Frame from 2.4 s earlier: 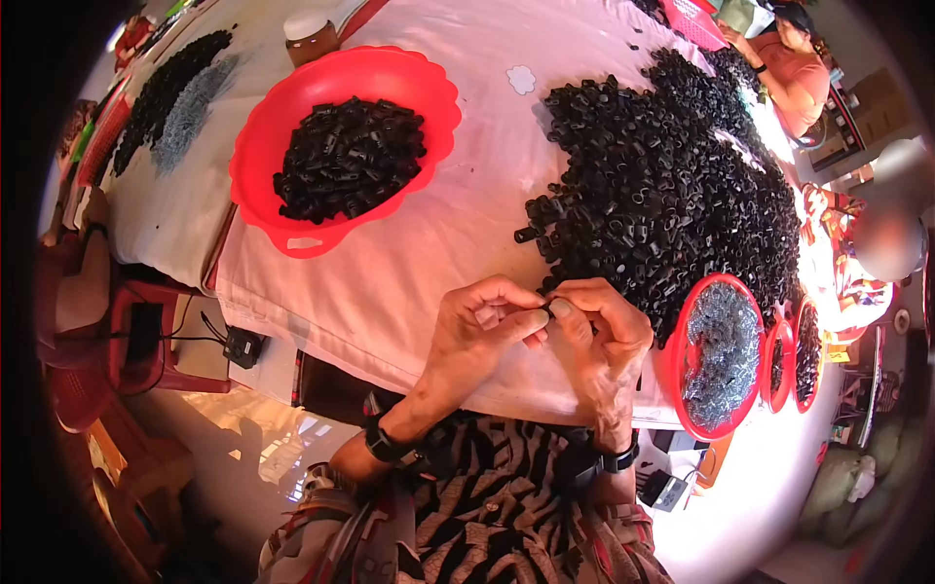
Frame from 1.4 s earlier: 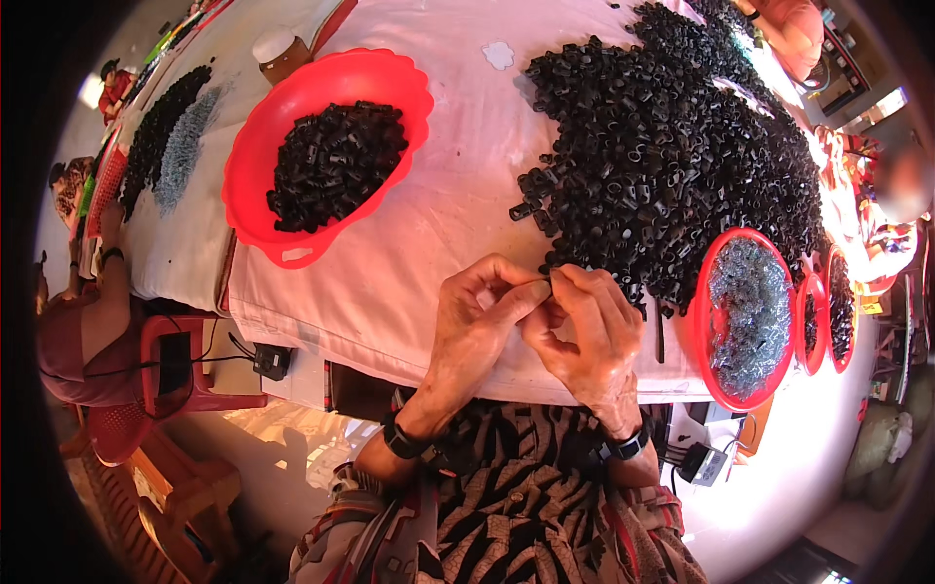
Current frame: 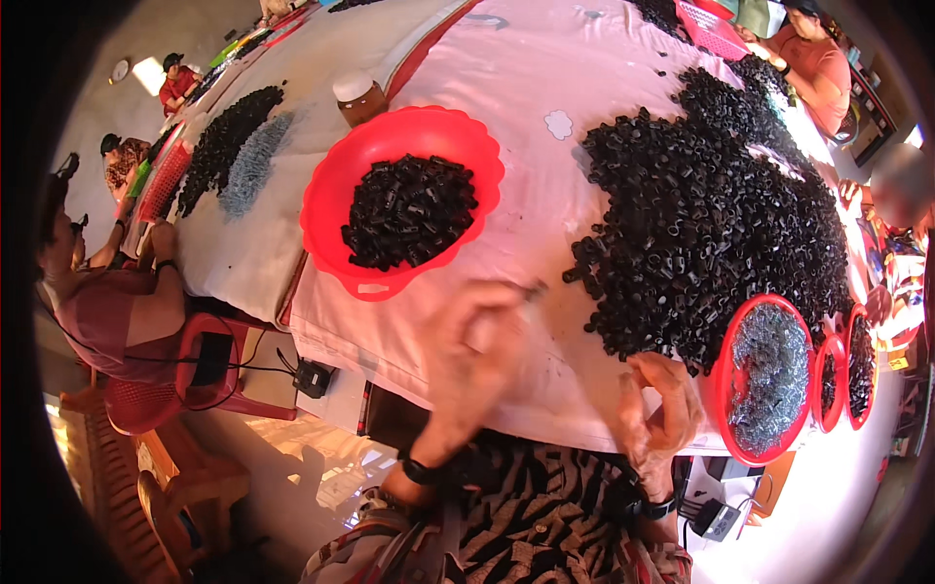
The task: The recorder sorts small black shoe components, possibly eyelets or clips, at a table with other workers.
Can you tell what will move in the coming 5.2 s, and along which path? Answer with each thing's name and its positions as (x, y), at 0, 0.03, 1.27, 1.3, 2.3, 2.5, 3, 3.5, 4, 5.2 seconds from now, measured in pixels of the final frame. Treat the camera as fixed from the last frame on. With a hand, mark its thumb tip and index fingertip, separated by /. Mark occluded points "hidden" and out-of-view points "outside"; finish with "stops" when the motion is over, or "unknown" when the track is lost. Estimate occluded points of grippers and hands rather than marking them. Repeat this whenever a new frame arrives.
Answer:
black plastic clip piece: (532, 292) (502, 273) hidden hidden hidden hidden hidden hidden hidden hidden
left hand: (518, 310)/(519, 299) (487, 292)/(486, 279) (646, 412)/(668, 391) (648, 412)/(669, 392) (573, 328)/(592, 320) (572, 332)/(589, 325) (552, 353)/(568, 335) (555, 361)/(565, 331) (559, 350)/(565, 332) (567, 351)/(574, 336)
right hand: (627, 379)/(638, 361) (630, 378)/(642, 361) (749, 410)/(756, 397) (752, 410)/(760, 398) (737, 370)/(739, 359) (729, 369)/(732, 355) (709, 388)/(710, 368) (603, 386)/(605, 377) (606, 375)/(614, 367) (596, 354)/(603, 344)

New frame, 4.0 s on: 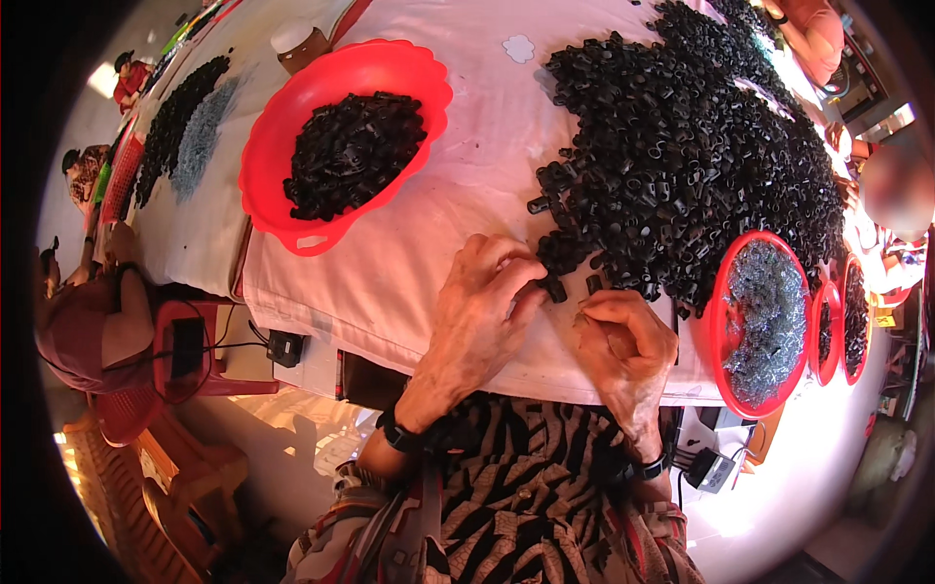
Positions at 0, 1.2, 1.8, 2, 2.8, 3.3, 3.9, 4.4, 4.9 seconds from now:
black plastic clip piece: (555, 289) (556, 288) (484, 246) (480, 244) (539, 264) (565, 286) (569, 294) (567, 286) (568, 269)
small black plastic insert: hidden hidden (526, 275) (527, 273) (599, 278) (588, 283) hidden hidden hidden
left hand: (533, 293)/(538, 273) (540, 294)/(548, 277) (479, 260)/(490, 233) (473, 260)/(481, 232) (524, 273)/(533, 252) (555, 299)/(561, 278) (561, 306)/(567, 286) (559, 298)/(564, 278) (553, 280)/(561, 267)
right hand: (587, 321)/(595, 312) (573, 298)/(581, 286) (567, 289)/(566, 279) (539, 285)/(541, 276) (593, 300)/(608, 257) (588, 301)/(601, 277) (596, 300)/(598, 286) (586, 291)/(589, 276) (569, 299)/(578, 257)

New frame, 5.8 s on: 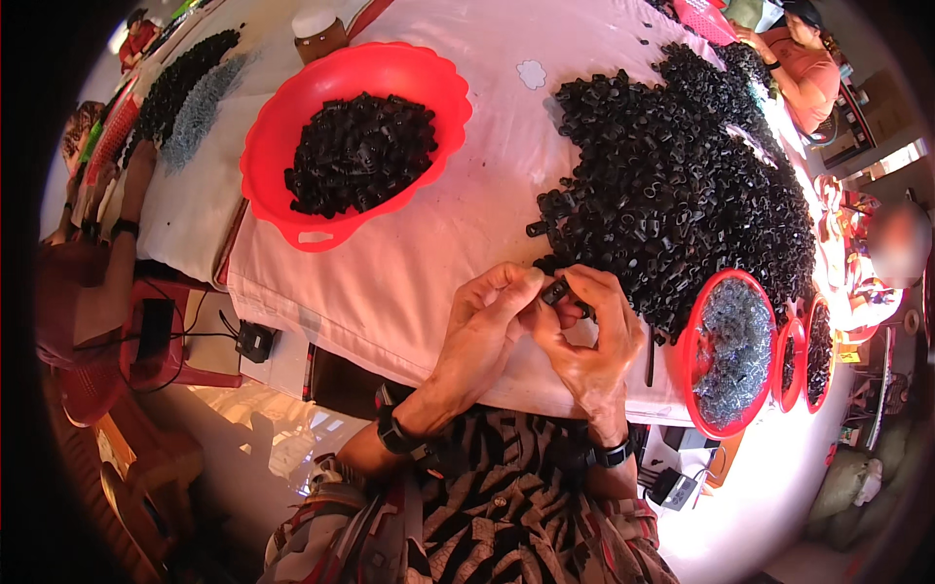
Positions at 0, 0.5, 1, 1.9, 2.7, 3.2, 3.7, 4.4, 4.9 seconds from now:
black plastic clip piece: (554, 292) (426, 202) hidden hidden hidden hidden hidden hidden hidden
black plastic clip piece: hidden hidden hidden (530, 295) (529, 304) (529, 302) hidden hidden (545, 310)
left hand: (535, 282)/(544, 287) (411, 223)/(409, 206) (484, 259)/(492, 238) (520, 302)/(533, 284) (520, 316)/(537, 296) (521, 313)/(538, 293) (550, 336)/(557, 316) (543, 324)/(556, 309) (530, 318)/(538, 297)
right hand: (553, 302)/(571, 276) (586, 354)/(603, 333) (607, 339)/(609, 327) (724, 371)/(730, 362) (708, 358)/(708, 351) (712, 357)/(714, 346) (581, 327)/(588, 315) (592, 329)/(595, 311) (576, 341)/(589, 317)

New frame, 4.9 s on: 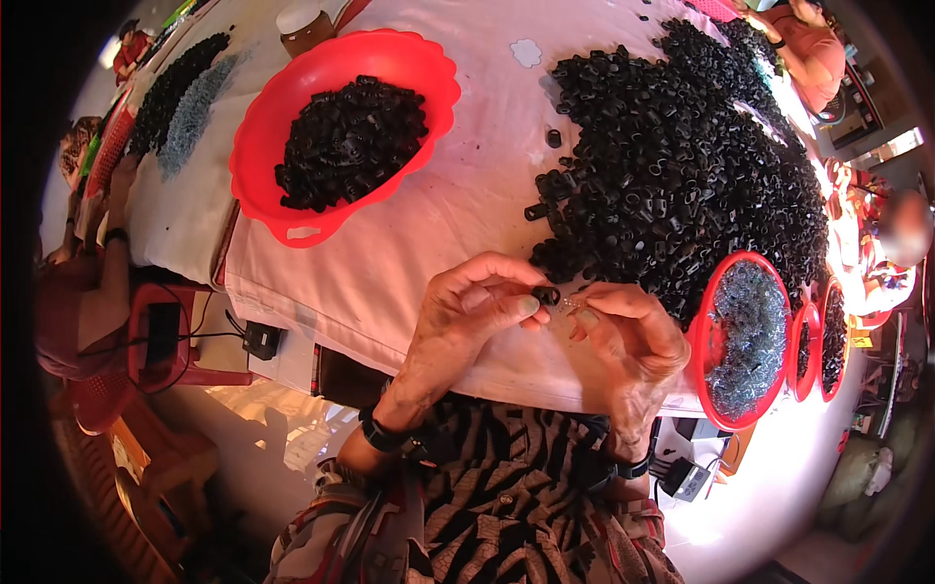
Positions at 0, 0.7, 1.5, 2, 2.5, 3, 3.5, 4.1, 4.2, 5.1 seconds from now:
black plastic clip piece: (545, 295) (550, 302) (505, 259) (518, 265) (552, 297) (558, 300) (560, 303) (557, 292) (557, 292) (551, 283)
small black plastic insert: hidden hidden hidden (560, 270) (583, 294) (578, 296) hidden hidden hidden hidden
left hand: (529, 304)/(537, 281) (537, 310)/(542, 289) (493, 271)/(503, 251) (501, 275)/(511, 255) (541, 306)/(550, 289) (547, 311)/(553, 296) (549, 312)/(555, 297) (544, 303)/(553, 290) (543, 301)/(553, 290) (540, 286)/(543, 286)
right hand: (579, 327)/(592, 302) (565, 315)/(568, 297) (570, 301)/(573, 293) (566, 296)/(566, 276) (583, 320)/(592, 288) (585, 317)/(590, 293) (583, 308)/(586, 297) (579, 301)/(578, 282) (577, 300)/(577, 281) (555, 301)/(563, 272)

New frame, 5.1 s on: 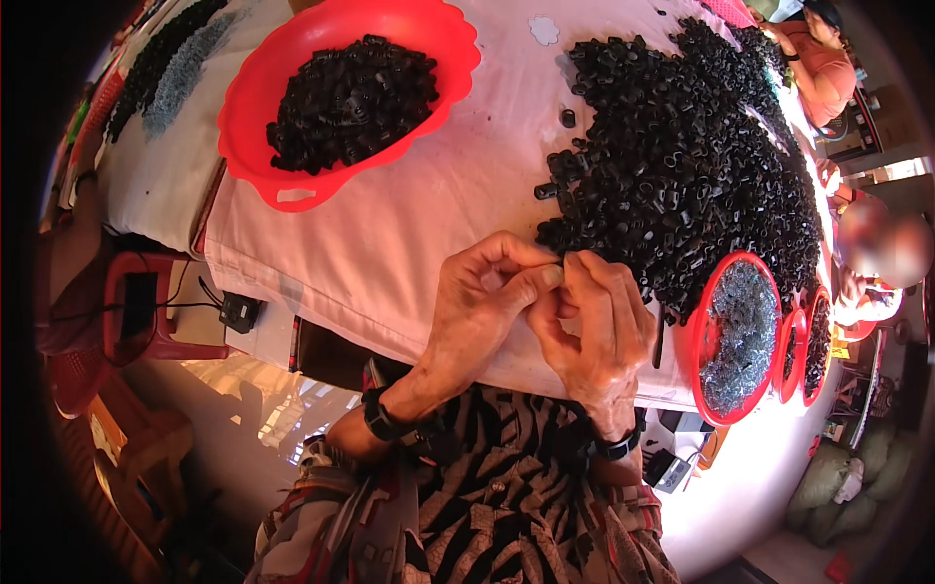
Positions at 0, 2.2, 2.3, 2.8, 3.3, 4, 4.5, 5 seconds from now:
left hand: (550, 270)/(552, 269) (526, 270)/(547, 242) (533, 271)/(554, 245) (544, 269)/(563, 252) (570, 284)/(582, 271) (515, 296)/(532, 272) (513, 289)/(532, 257) (517, 288)/(537, 260)
right hand: (563, 286)/(577, 257) (631, 313)/(635, 298) (631, 313)/(635, 297) (627, 309)/(632, 299) (626, 310)/(637, 296) (721, 323)/(723, 311) stops

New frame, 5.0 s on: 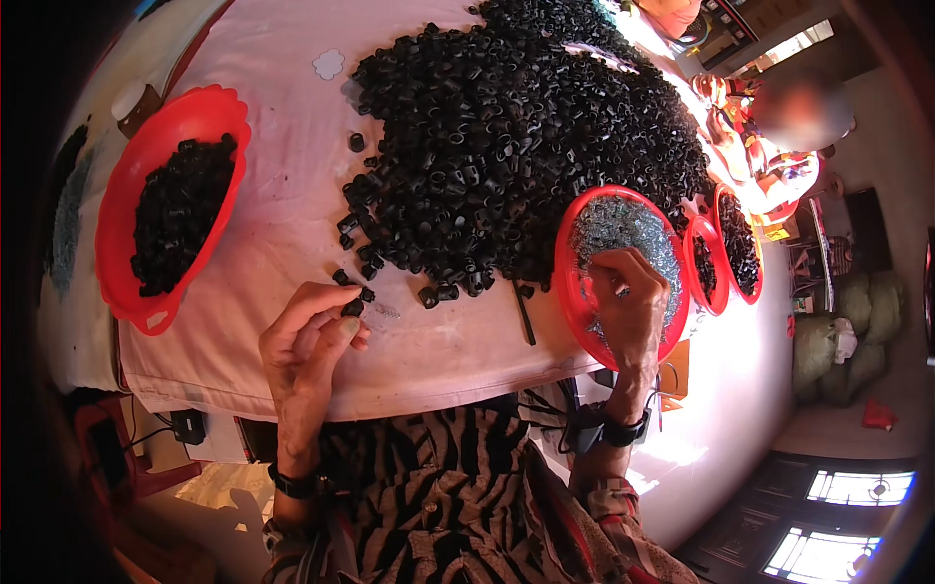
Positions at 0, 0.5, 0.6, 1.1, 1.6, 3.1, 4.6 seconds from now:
black plastic clip piece: (352, 308) (353, 309) (353, 308) (356, 307) (348, 312) (372, 315) (315, 288)
left hand: (349, 326)/(354, 293) (351, 325)/(357, 292) (351, 324)/(356, 291) (352, 324)/(358, 291) (348, 328)/(352, 298) (358, 327)/(362, 307) (309, 305)/(310, 274)
right hand: (604, 269)/(598, 262) (594, 278)/(590, 273) (600, 278)/(595, 273) (602, 279)/(597, 274) (579, 282)/(572, 275) (553, 311)/(556, 290) (392, 299)/(379, 287)

